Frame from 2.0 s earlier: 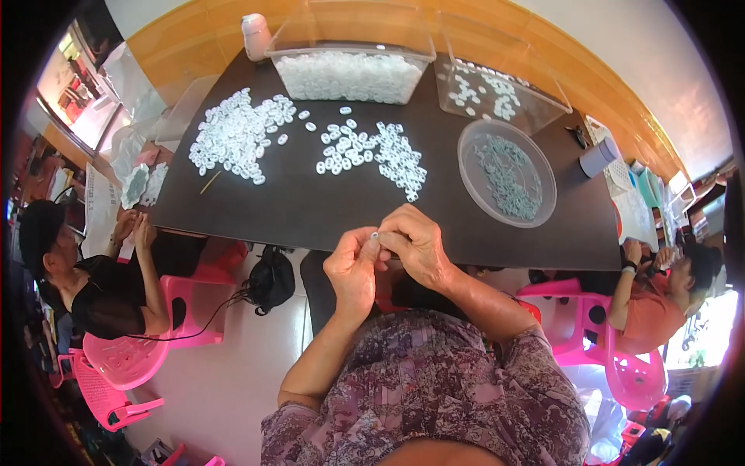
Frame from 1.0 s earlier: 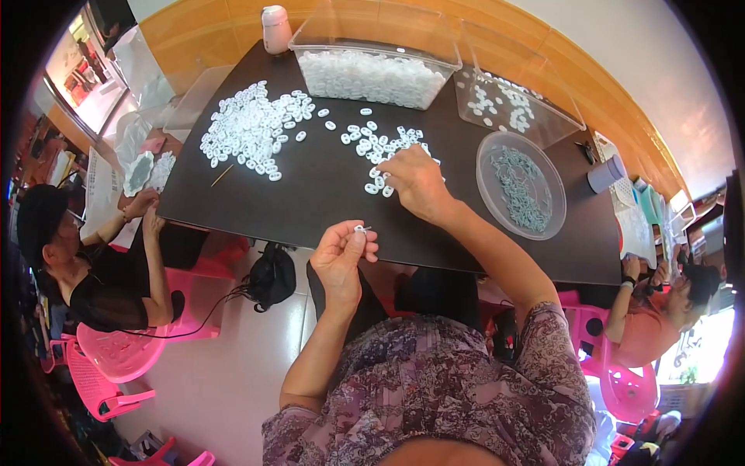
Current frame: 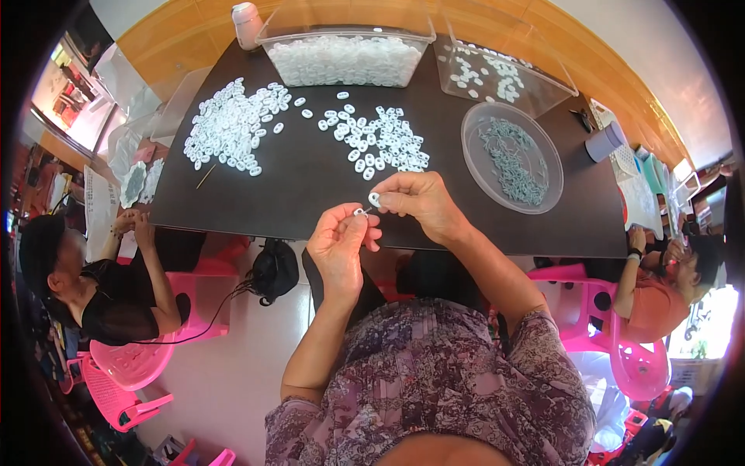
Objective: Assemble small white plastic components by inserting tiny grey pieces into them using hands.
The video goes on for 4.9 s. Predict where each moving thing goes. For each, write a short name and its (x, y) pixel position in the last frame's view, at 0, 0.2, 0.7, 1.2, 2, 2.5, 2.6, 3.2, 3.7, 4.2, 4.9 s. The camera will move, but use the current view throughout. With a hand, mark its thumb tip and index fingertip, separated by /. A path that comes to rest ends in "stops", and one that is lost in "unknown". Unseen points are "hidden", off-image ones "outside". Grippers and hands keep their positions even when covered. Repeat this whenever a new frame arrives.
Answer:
white plastic insert with grey spring: (360, 212) (360, 212) (364, 219) (362, 220) (362, 216) (367, 217) (366, 219) (365, 225) (358, 228) (351, 232) (349, 241)
white oval plastic shell: (375, 199) (378, 203) (376, 208) (372, 209) (368, 219) (373, 219) (372, 221) (369, 227) (361, 229) (355, 233) (352, 242)
left hand: (359, 214)/(360, 205) (361, 215)/(362, 203) (365, 221)/(366, 209) (365, 222)/(366, 210) (359, 220)/(361, 209) (360, 222)/(362, 211) (363, 224)/(364, 212) (361, 232)/(359, 216) (354, 235)/(352, 218) (343, 238)/(344, 224) (342, 248)/(342, 228)
right hand: (383, 198)/(376, 195) (386, 202)/(379, 200) (385, 207)/(377, 204) (380, 209)/(374, 206) (380, 230)/(370, 210) (380, 228)/(376, 209) (379, 230)/(375, 211) (373, 238)/(372, 214) (369, 241)/(366, 217) (359, 244)/(359, 223) (354, 251)/(356, 232)

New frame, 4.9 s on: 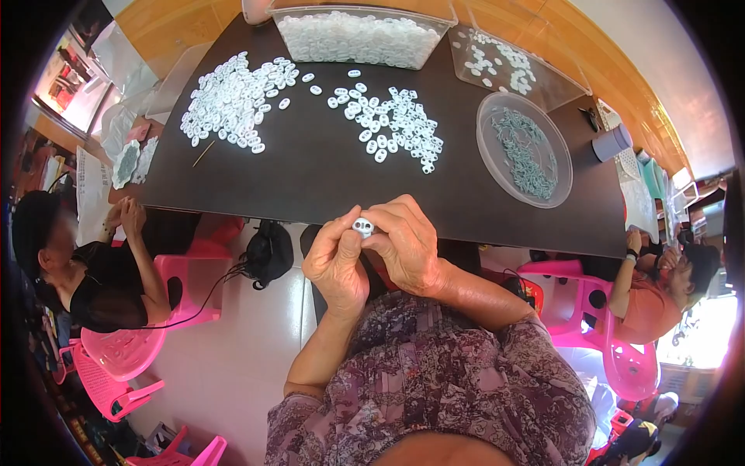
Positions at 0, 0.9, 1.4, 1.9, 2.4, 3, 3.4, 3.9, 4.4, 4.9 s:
white plastic insert with grey spring: (361, 226) (367, 226) (369, 241) (369, 240) (386, 226) hidden hidden hidden hidden hidden
white oval plastic shell: (364, 227) (370, 226) (372, 241) (370, 240) (386, 226) hidden hidden hidden hidden hidden
left hand: (354, 233)/(353, 212) (359, 231)/(364, 220) (356, 247)/(364, 232) (360, 241)/(365, 234) (367, 230)/(368, 207) (353, 173)/(352, 163) (375, 184)/(372, 177) (389, 177)/(393, 168) (425, 180)/(430, 175) (394, 183)/(392, 180)
right hand: (365, 237)/(370, 216) (370, 234)/(374, 215) (367, 246)/(375, 227) (363, 245)/(373, 229) (396, 228)/(398, 216) (547, 35)/(547, 28) (506, 151)/(505, 146) (503, 164)/(506, 162) (505, 167)/(506, 162) (452, 188)/(451, 179)

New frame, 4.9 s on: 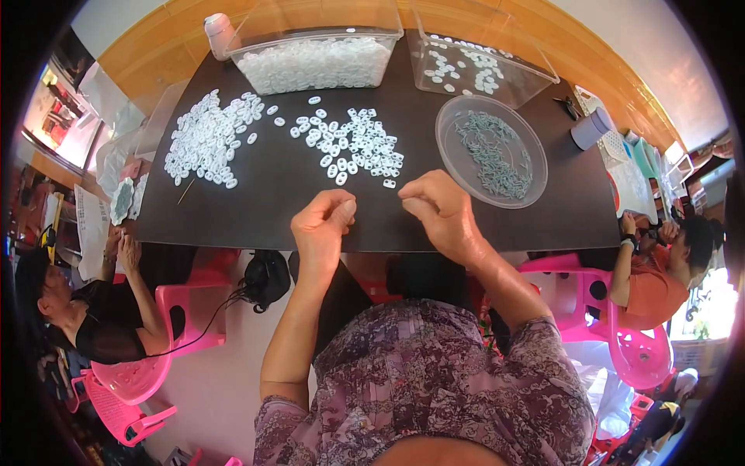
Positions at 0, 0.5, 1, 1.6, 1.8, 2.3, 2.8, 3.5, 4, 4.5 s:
white two-hole plastic insert: hidden (341, 218) (343, 227) (344, 235) (346, 235) (344, 237) (342, 236) (329, 228) (322, 220) (322, 223)
tiny grey spring: (400, 198) (352, 222) (351, 229) (352, 236) (352, 237) (349, 238) (349, 236) (338, 227) (330, 219) (330, 221)
white oval plastic shell: (341, 178) (341, 178) (341, 178) (341, 178) (341, 178) (341, 178) (341, 178) (341, 178) (342, 179) (349, 214)
left hand: (354, 204)/(352, 202) (341, 218)/(342, 211) (345, 227)/(348, 220) (345, 237)/(349, 230) (346, 239)/(347, 230) (345, 241)/(346, 232) (344, 243)/(346, 232) (329, 230)/(331, 221) (321, 221)/(323, 213) (320, 224)/(323, 212)
right hand: (410, 202)/(408, 194) (363, 224)/(362, 209) (358, 229)/(356, 213) (357, 238)/(354, 223) (357, 238)/(354, 223) (355, 237)/(353, 229) (358, 233)/(356, 230) (355, 205)/(351, 201) (362, 178)/(349, 180) (357, 216)/(347, 206)

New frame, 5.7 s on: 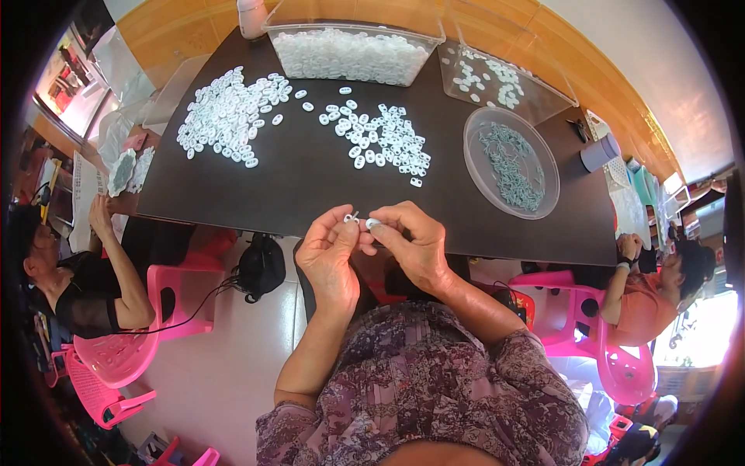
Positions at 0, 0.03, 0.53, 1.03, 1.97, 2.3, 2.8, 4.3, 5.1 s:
white two-hole plastic insert: (348, 218) (348, 218) (359, 226) (356, 227) (357, 227) (358, 224) (364, 225) (362, 235) (362, 239)
white oval plastic shell: (372, 224) (373, 223) (374, 214) (370, 216) (361, 223) (363, 226) (369, 228) (366, 236) (366, 240)
left hand: (350, 219)/(349, 209) (350, 220)/(350, 209) (364, 228)/(363, 217) (362, 230)/(362, 219) (361, 230)/(359, 214) (356, 229)/(356, 214) (358, 229)/(362, 216) (351, 243)/(355, 228) (351, 244)/(358, 236)
right hand: (379, 225)/(377, 216) (379, 227)/(375, 217) (384, 214)/(379, 206) (378, 216)/(375, 209) (376, 224)/(370, 216) (373, 236)/(366, 218) (376, 237)/(373, 217) (364, 246)/(372, 225) (361, 249)/(368, 232)

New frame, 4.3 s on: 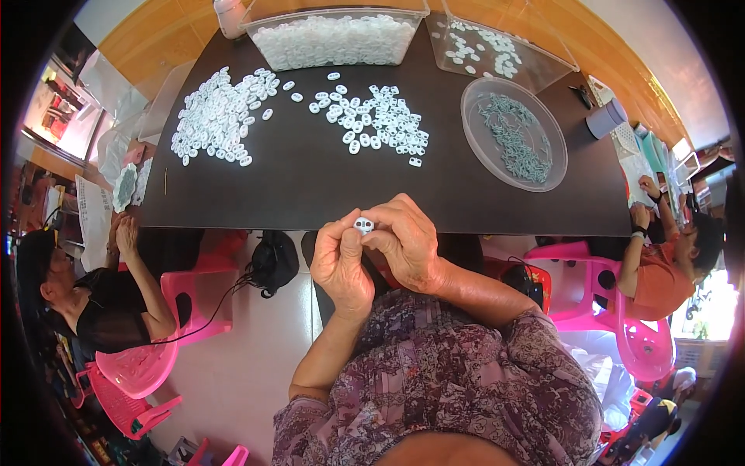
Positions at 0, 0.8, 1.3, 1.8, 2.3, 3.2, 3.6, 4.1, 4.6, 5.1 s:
white two-hole plastic insert: (361, 224) (362, 228) (361, 244) (369, 223) hidden hidden hidden hidden hidden hidden
white oval plastic shell: (364, 225) (366, 229) (363, 244) (371, 223) hidden hidden hidden hidden hidden hidden
white two-hole plastic insert: (414, 162) (414, 162) (414, 162) (414, 162) (414, 162) hidden hidden (411, 185) stops
left hand: (350, 233)/(354, 217) (351, 235)/(358, 225) (350, 250)/(357, 238) (352, 230)/(358, 212) (388, 174)/(389, 164) (406, 178)/(410, 172) (411, 185)/(415, 180) (410, 189)/(407, 186) stops
right hand: (364, 235)/(370, 213) (363, 238)/(367, 221) (357, 246)/(365, 230) (374, 225)/(379, 213) (524, 21)/(520, 11) (464, 156)/(464, 150) (498, 179)/(498, 177) (511, 152)/(510, 147) (494, 133)/(492, 128) (479, 133)/(480, 132)

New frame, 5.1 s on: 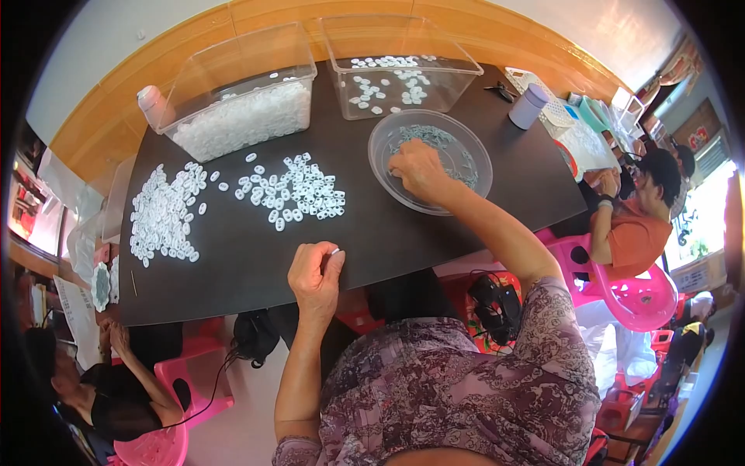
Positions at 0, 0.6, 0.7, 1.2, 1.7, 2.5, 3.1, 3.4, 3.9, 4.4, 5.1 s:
white two-hole plastic insert: (335, 250) (316, 258) (317, 261) (308, 279) (306, 280) (290, 280) (278, 273) (281, 273) (280, 274) (252, 281) (258, 292)
tiny grey spring: hidden (369, 207) (342, 238) (316, 275) (314, 277) (298, 277) (285, 268) (287, 269) (286, 270) (257, 277) (263, 288)
white oval plastic shell: (274, 216) (274, 216) (274, 216) (274, 216) (274, 216) (274, 216) (274, 216) (274, 216) (265, 223) (271, 270) (275, 277)
left hand: (340, 254)/(333, 252) (320, 259)/(319, 254) (319, 264)/(320, 259) (309, 279)/(311, 276) (307, 282)/(311, 277) (289, 280)/(294, 274) (277, 274)/(280, 269) (278, 274)/(283, 269) (277, 275)/(281, 269) (248, 283)/(253, 277) (255, 295)/(260, 286)
right hand: (397, 170)/(398, 169) (376, 210)/(374, 203) (351, 239)/(347, 232) (322, 275)/(318, 268) (319, 280)/(315, 271) (307, 274)/(303, 269) (289, 205)/(284, 205) (282, 207)/(274, 208) (271, 219)/(268, 218) (278, 268)/(270, 258) (277, 273)/(268, 269)

